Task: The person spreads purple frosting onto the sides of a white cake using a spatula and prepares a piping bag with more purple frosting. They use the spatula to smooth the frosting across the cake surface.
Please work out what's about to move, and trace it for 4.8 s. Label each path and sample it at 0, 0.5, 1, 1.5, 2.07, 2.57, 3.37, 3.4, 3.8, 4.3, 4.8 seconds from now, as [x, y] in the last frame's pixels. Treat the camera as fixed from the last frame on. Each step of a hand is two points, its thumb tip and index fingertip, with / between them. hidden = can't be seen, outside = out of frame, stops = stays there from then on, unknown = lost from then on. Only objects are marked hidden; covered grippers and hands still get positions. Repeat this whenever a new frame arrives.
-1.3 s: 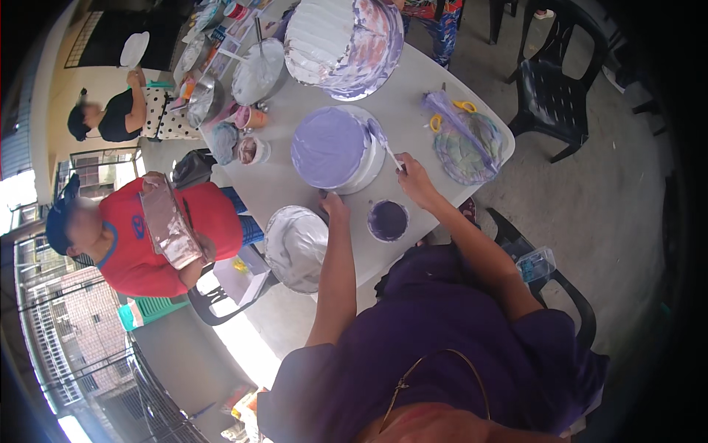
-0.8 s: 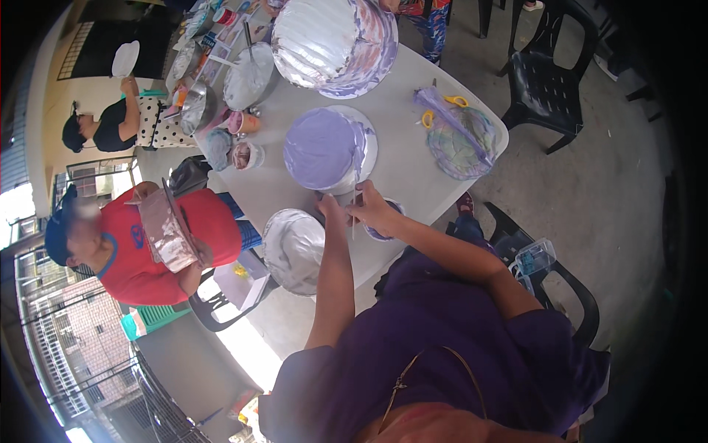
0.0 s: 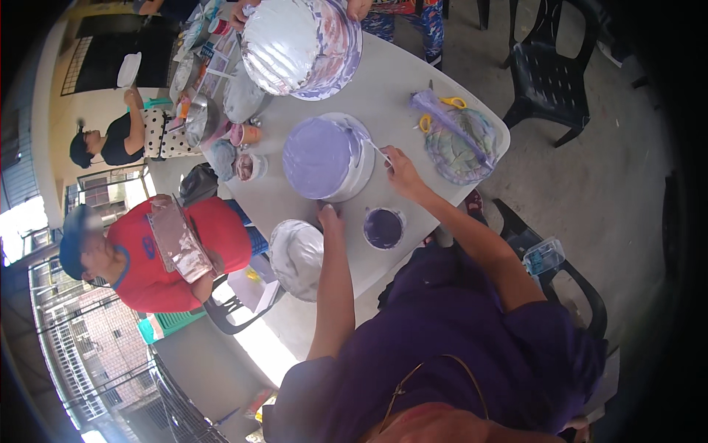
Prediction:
white frosting spatula: [374, 146] [380, 148] [371, 160] [373, 139] [388, 138] [376, 142] [374, 154] [374, 151] [368, 147] [366, 136] [368, 135]
right hand: [390, 168]/[384, 152] [406, 180]/[397, 161] [391, 186]/[380, 170] [395, 161]/[383, 144] [414, 170]/[405, 154] [395, 170]/[389, 156] [394, 183]/[383, 162] [395, 179]/[385, 158] [390, 170]/[379, 154] [386, 153]/[374, 139] [394, 159]/[381, 143]

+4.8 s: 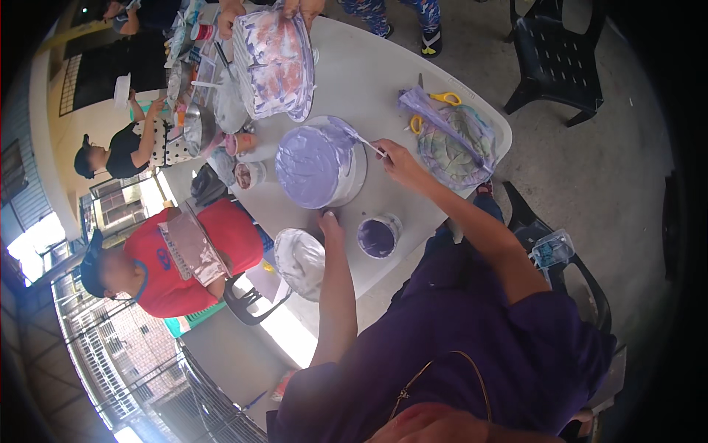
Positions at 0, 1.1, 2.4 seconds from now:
white frosting spatula: [360, 138] [353, 139] [340, 125]
right hand: [389, 161]/[374, 146] [391, 153]/[375, 143] [369, 139]/[355, 127]

